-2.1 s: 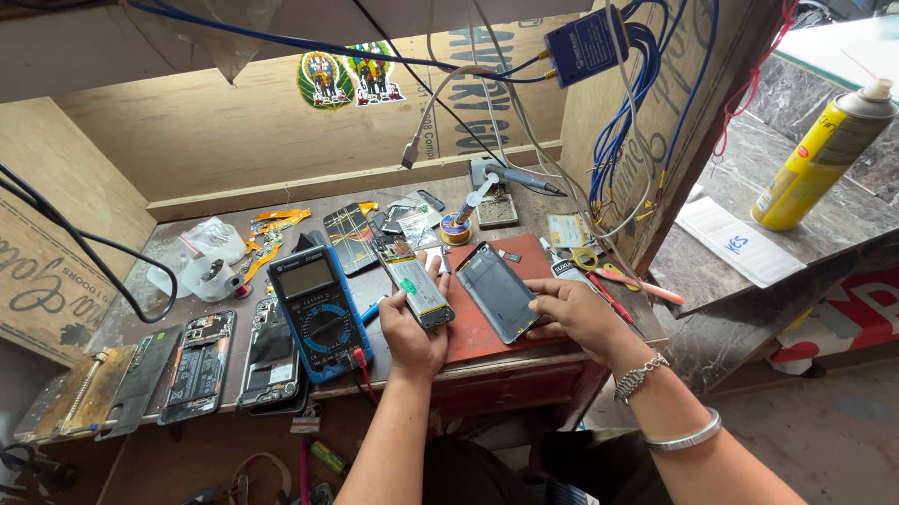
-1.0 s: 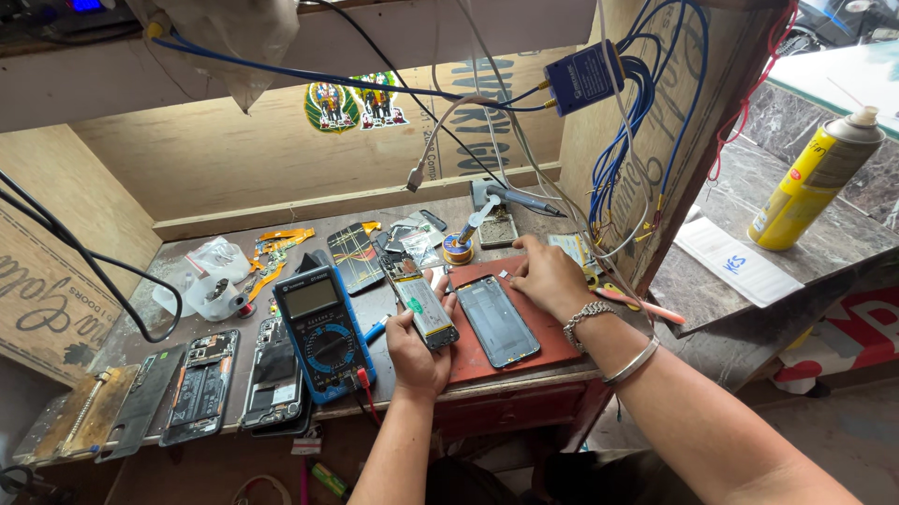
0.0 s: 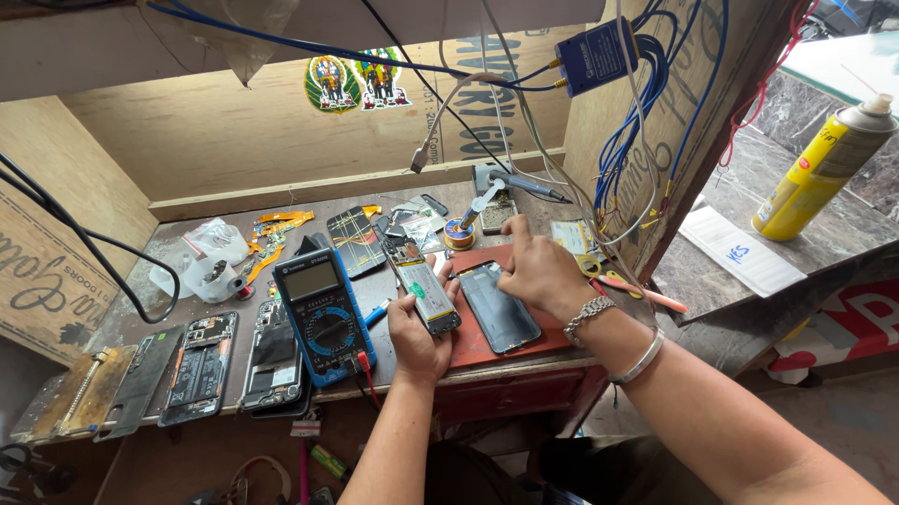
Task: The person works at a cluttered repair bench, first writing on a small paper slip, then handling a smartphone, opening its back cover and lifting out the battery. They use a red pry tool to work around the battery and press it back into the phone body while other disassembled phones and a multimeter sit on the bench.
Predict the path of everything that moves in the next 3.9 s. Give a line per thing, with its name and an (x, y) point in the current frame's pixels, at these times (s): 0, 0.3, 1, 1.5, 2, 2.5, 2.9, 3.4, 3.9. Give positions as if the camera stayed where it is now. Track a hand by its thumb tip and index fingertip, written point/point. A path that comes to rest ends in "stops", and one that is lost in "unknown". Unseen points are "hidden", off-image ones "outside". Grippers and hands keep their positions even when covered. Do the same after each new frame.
opened smartphone with exposed battery: (423, 288) (422, 286) (424, 287) (429, 294) (432, 296) (445, 293) (438, 290) (444, 308) (453, 321)
dark phone back cover: (497, 306) (497, 306) (519, 278) stops
red precision screwdriver: (604, 297) (604, 297) (604, 297) (604, 297) (604, 297) (614, 306) (634, 292) (557, 293) (556, 294)
left hand: (409, 295)/(414, 252) (409, 295)/(414, 253) (410, 295)/(419, 254) (414, 301)/(421, 257) (418, 303)/(424, 258) (422, 287)/(442, 251) (401, 274)/(437, 250) (426, 313)/(403, 272) (434, 337)/(437, 340)
right hand: (506, 274)/(509, 232) (497, 286)/(501, 248) (543, 274)/(548, 261) (570, 261)/(566, 257) (628, 295)/(637, 289) (620, 315)/(623, 291) (630, 297)/(623, 273) (541, 290)/(542, 274) (537, 294)/(543, 280)

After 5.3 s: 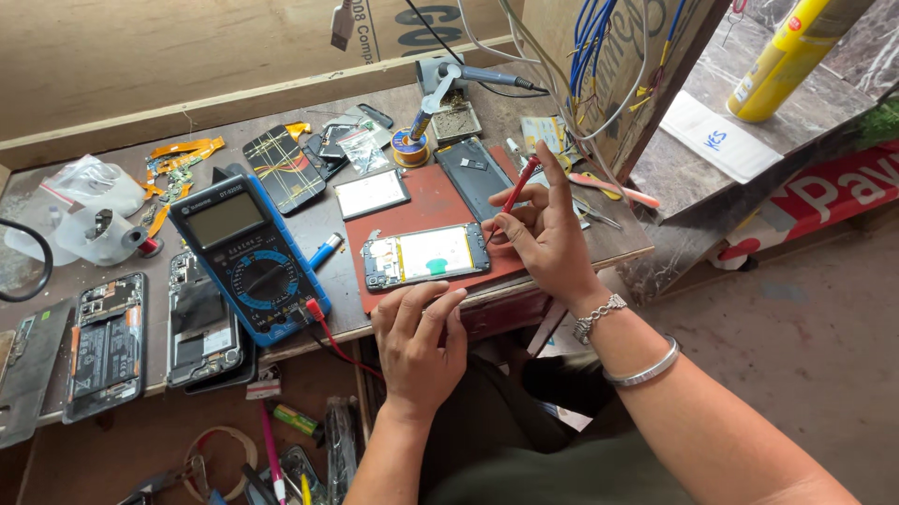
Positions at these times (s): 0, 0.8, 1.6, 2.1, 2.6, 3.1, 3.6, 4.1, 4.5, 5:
opened smartphone with exposed battery: (426, 255) (426, 255) (431, 244) stops
red precision screwdriver: (515, 191) (497, 186) (493, 164) (501, 156) (490, 152) (483, 155) (470, 163) (456, 166) stops
left hand: (453, 307)/(458, 290) (448, 220)/(445, 201) (472, 256)/(437, 222) (468, 248)/(430, 228) (448, 231)/(429, 235) (436, 228)/(424, 230) stops
right hand: (501, 219)/(541, 144) (489, 213)/(511, 139) (485, 187)/(511, 118) (494, 180)/(521, 110) (479, 175)/(507, 105) (473, 176)/(497, 109) (463, 185)/(477, 124) (443, 171)/(442, 128) (437, 186)/(442, 138) (439, 182)/(441, 128)

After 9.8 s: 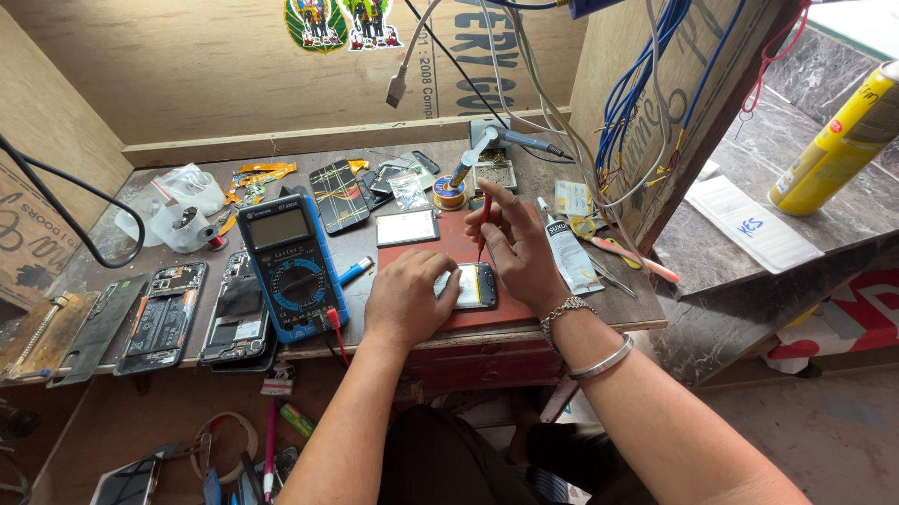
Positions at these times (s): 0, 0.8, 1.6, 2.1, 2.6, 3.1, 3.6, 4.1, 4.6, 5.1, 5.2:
red precision screwdriver: (483, 222) (483, 223) (485, 223) (482, 229) (486, 229) (494, 223) (508, 216) (528, 203) (542, 203) (512, 209) (510, 211)
right hand: (482, 230)/(479, 182) (480, 228)/(476, 183) (486, 224)/(483, 184) (487, 228)/(481, 187) (478, 241)/(487, 194) (481, 242)/(496, 185) (507, 232)/(518, 175) (515, 210)/(537, 169) (530, 200)/(537, 203) (501, 226)/(541, 162) (495, 226)/(521, 166)

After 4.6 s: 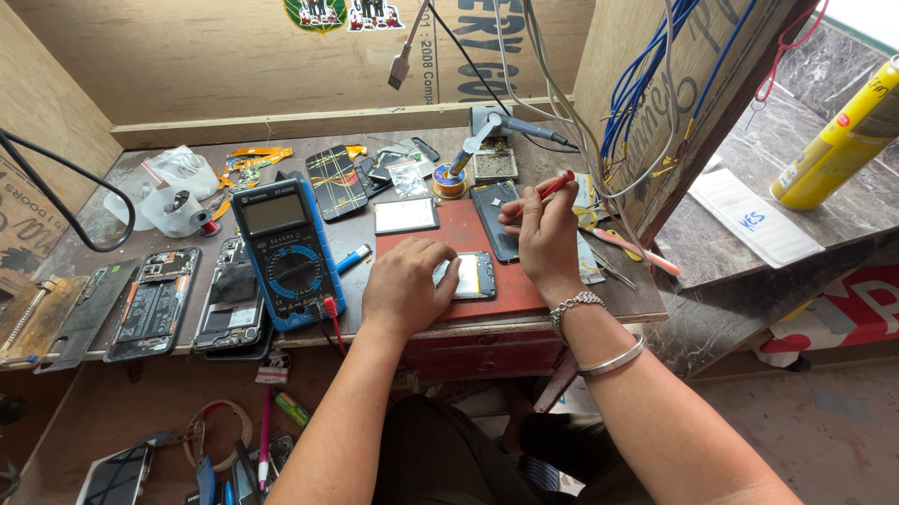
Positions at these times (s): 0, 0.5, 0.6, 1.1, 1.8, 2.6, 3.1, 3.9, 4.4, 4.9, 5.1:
red precision screwdriver: (541, 194) (510, 199) (508, 201) (501, 206) (493, 215) (499, 210) (501, 208) (503, 207) (504, 203) (540, 191) (549, 190)
right hand: (529, 190)/(536, 193) (498, 216)/(541, 151) (493, 216)/(520, 155) (489, 224)/(501, 172) (480, 233)/(489, 183) (491, 223)/(502, 174) (489, 223)/(503, 173) (488, 227)/(507, 169) (492, 227)/(509, 164) (521, 192)/(534, 170) (533, 188)/(536, 192)

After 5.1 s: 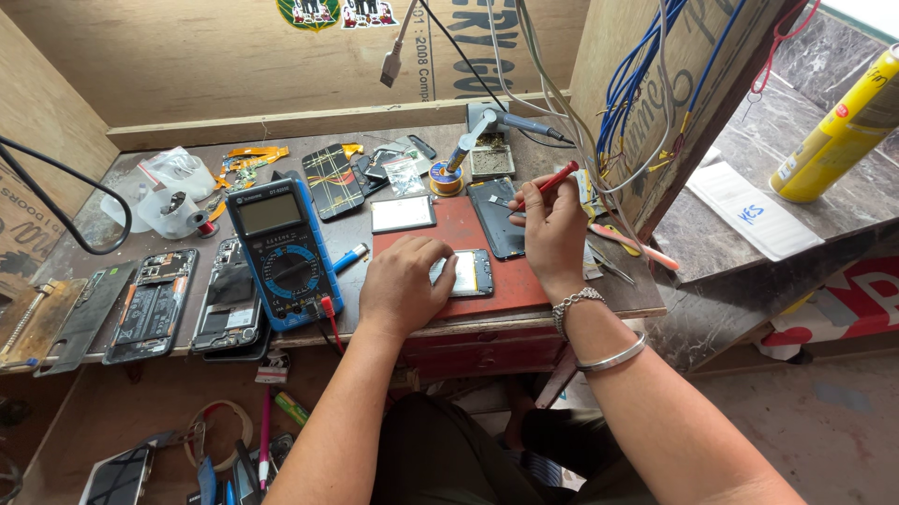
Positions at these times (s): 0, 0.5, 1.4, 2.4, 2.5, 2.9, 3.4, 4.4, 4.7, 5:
red precision screwdriver: (544, 187) (538, 187) (496, 204) (488, 217) stops
right hand: (528, 185)/(531, 188) (521, 187)/(527, 187) (486, 225)/(499, 172) (470, 240)/(481, 189) (471, 240)/(478, 194) (472, 238)/(480, 189) (475, 233)/(484, 189) (477, 237)/(480, 189) (477, 236)/(481, 189) (486, 231)/(484, 183)

